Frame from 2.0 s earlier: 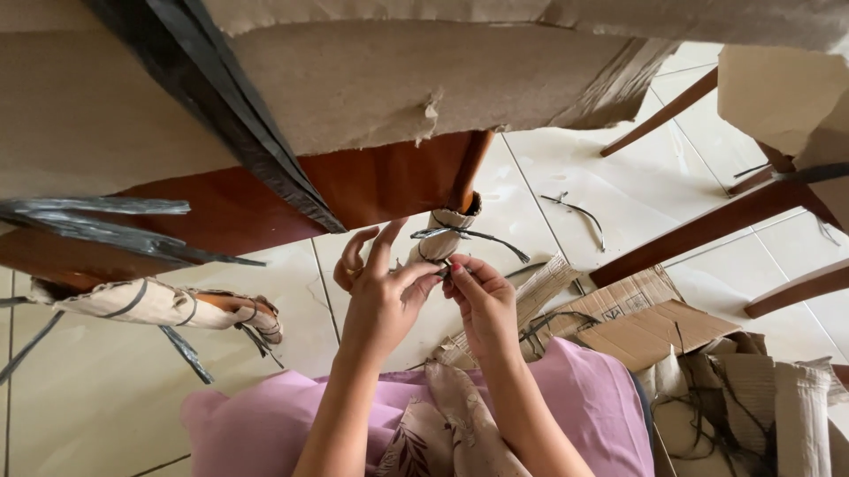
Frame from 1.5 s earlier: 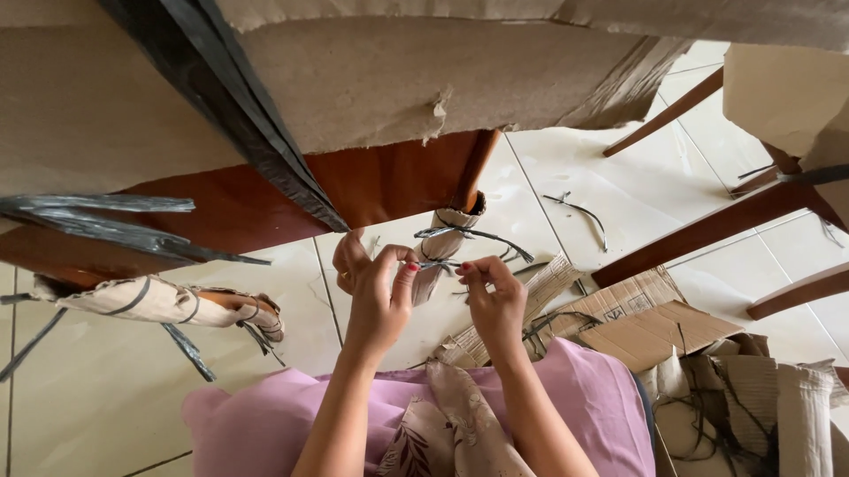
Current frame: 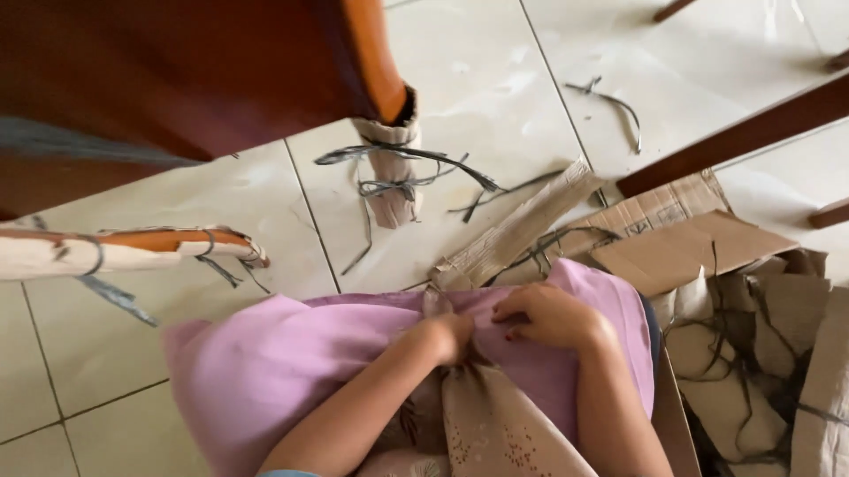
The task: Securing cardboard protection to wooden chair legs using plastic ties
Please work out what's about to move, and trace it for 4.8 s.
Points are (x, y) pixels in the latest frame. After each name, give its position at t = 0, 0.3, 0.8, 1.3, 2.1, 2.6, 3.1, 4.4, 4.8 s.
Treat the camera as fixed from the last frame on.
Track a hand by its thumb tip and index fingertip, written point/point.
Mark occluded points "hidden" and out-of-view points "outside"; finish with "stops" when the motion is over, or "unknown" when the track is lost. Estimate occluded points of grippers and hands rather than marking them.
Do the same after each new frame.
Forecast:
short dark plastic tie: (557, 237) (557, 237) (557, 237) (560, 247) (472, 280) (480, 223) (450, 213) (414, 204) (400, 204)
left hand: (454, 347)/(457, 331) (450, 399)/(462, 399) (490, 302)/(485, 296) (509, 279)/(507, 271) (422, 285)/(421, 283) (401, 215)/(384, 196) (394, 195)/(396, 192) (413, 199)/(397, 189) (402, 203)/(401, 188)
right hand: (521, 335)/(498, 320) (556, 337)/(545, 330) (560, 359)/(559, 364) (555, 357)/(558, 360) (503, 290)/(505, 287) (491, 241)/(493, 235) (440, 201)/(436, 199) (418, 212)/(412, 195) (375, 200)/(383, 190)

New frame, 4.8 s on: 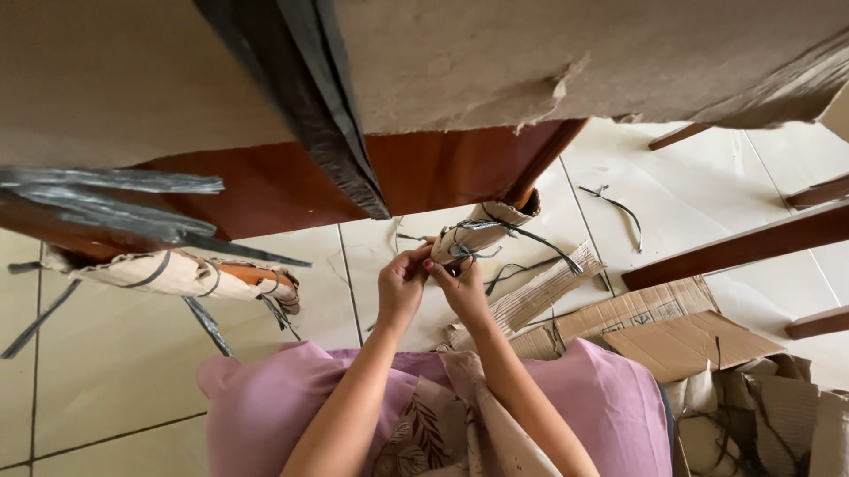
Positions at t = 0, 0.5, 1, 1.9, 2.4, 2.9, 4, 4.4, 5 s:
short dark plastic tie: (432, 265) (424, 253) (434, 264) (448, 278) (442, 281) stops
left hand: (432, 264)/(433, 251) (401, 245)/(401, 236) (434, 268)/(440, 271) (454, 271)/(447, 265) (454, 271)/(451, 274) (447, 271)/(441, 274) (435, 280)/(439, 280) stops
right hand: (413, 259)/(419, 252) (424, 261)/(426, 256) (434, 259)/(436, 262) (444, 302)/(442, 304) (456, 276)/(455, 265) (448, 276)/(472, 265) (437, 278)/(442, 272) (447, 275)/(443, 274) (461, 279)/(447, 275)

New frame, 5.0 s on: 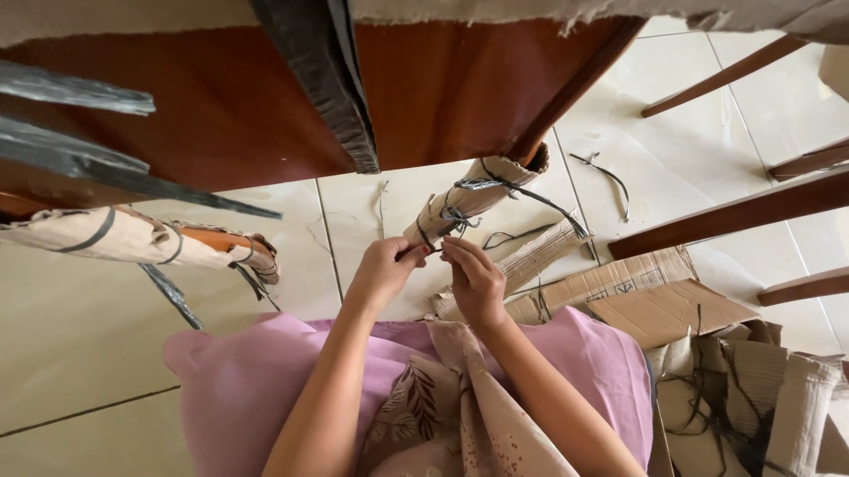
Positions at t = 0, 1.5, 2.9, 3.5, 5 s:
left hand: (424, 251)/(426, 255) (421, 222)/(431, 237) (431, 241)/(428, 238) (433, 243)/(427, 242) (421, 236)/(418, 236)
right hand: (454, 249)/(440, 245) (461, 252)/(460, 247) (431, 250)/(436, 247) (440, 238)/(440, 235) (459, 232)/(464, 235)

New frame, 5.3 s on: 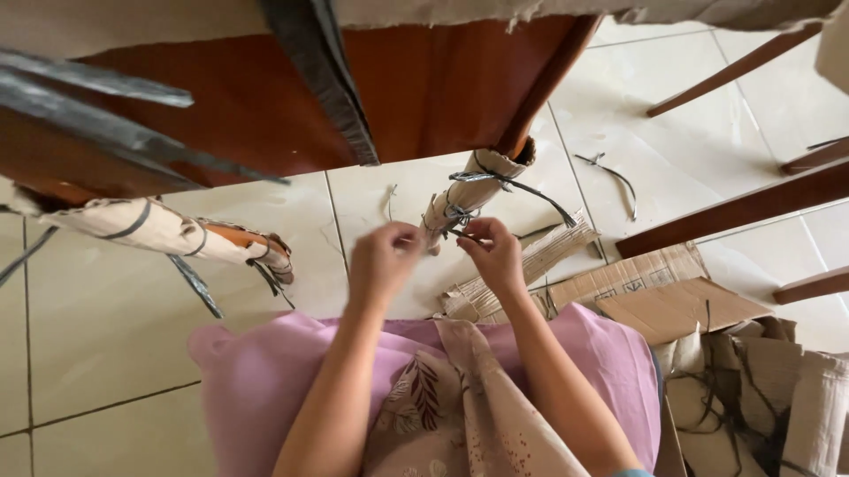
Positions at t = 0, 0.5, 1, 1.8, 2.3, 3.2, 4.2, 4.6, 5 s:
cardboard-covered wooden furniture piece: (312, 86) (312, 86) (312, 86) (312, 86) (328, 66) (353, 34) (337, 26) (308, 34) (308, 64)
left hand: (420, 243)/(419, 238) (449, 241)/(435, 243) (435, 241)/(430, 243) (429, 241)/(434, 246) (414, 236)/(418, 231) (411, 219)/(354, 156) (361, 216)/(320, 146) (317, 226)/(255, 142) (299, 236)/(217, 153)
right hand: (456, 242)/(468, 227) (448, 242)/(444, 241) (448, 239)/(451, 238) (446, 231)/(451, 235) (500, 222)/(508, 200) (492, 191)/(497, 152) (432, 235)/(443, 220) (372, 265)/(374, 241) (330, 297)/(334, 268)

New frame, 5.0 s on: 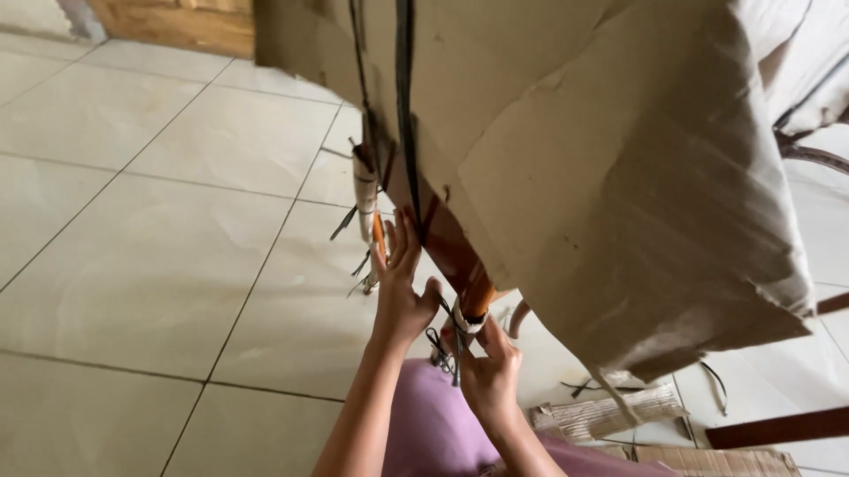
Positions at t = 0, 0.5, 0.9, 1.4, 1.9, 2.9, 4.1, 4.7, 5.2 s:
cardboard-covered wooden furniture piece: (484, 186) (468, 199) (397, 230) (405, 229) (418, 241) (399, 215) stops
corrugated cardboard strip: (606, 412) (606, 412) (606, 412) (606, 412) (606, 412) (596, 392) (596, 322) (571, 315) (580, 311)
left hand: (433, 287)/(414, 218) (426, 338)/(403, 308) (501, 316)/(488, 285) (509, 294)/(513, 276) (522, 302)/(528, 292) (501, 432)/(505, 423) (546, 353)/(529, 311) (543, 347)/(536, 311) (543, 354)/(532, 284)
right hand: (446, 337)/(459, 315) (467, 324)/(467, 313) (508, 298)/(528, 282) (510, 286)/(512, 283) (522, 300)/(529, 296) (534, 461)/(533, 455) (566, 343)/(562, 347) (569, 350)/(582, 323) (588, 353)/(606, 329)

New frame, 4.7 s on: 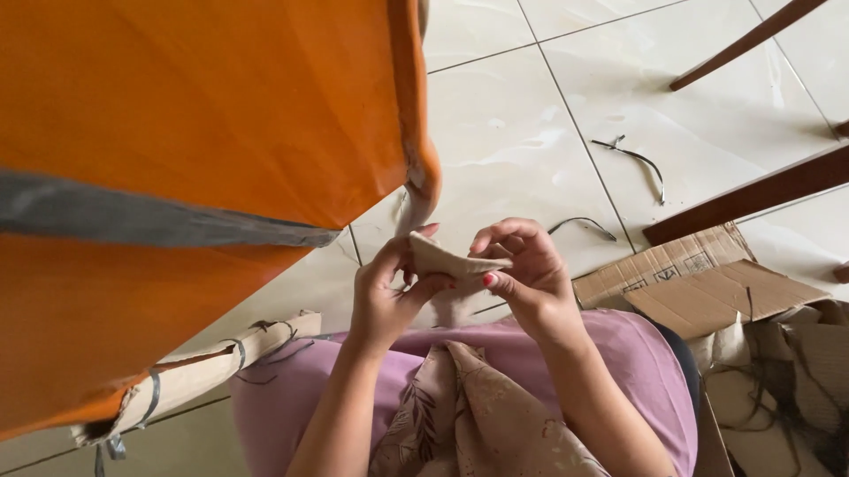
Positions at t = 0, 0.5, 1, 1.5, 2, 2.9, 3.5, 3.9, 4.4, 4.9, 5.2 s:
corrugated cardboard strip: (454, 265) (462, 261) (475, 251) (471, 269) (497, 315) (637, 380) (540, 315) (498, 316) (576, 335) (563, 259) (490, 224)
long dark plastic tie: (570, 221) (570, 221) (570, 221) (570, 221) (570, 221) (570, 221) (570, 221) (564, 212) (636, 212) (645, 218) (540, 169)
left hand: (455, 280)/(430, 241) (459, 288)/(408, 213) (471, 293)/(424, 217) (449, 270)/(442, 272) (464, 282)/(461, 292) (682, 411)/(692, 394) (557, 335)/(557, 306) (557, 337)/(558, 318) (549, 336)/(559, 321) (448, 233)/(437, 228) (431, 212)/(412, 197)
right hand: (485, 274)/(494, 229) (507, 273)/(523, 232) (504, 265)/(537, 235) (493, 277)/(523, 248) (511, 295)/(541, 272) (666, 429)/(669, 408) (545, 301)/(544, 291) (529, 256)/(521, 244) (541, 262)/(546, 263) (580, 258)/(534, 241) (486, 215)/(486, 203)

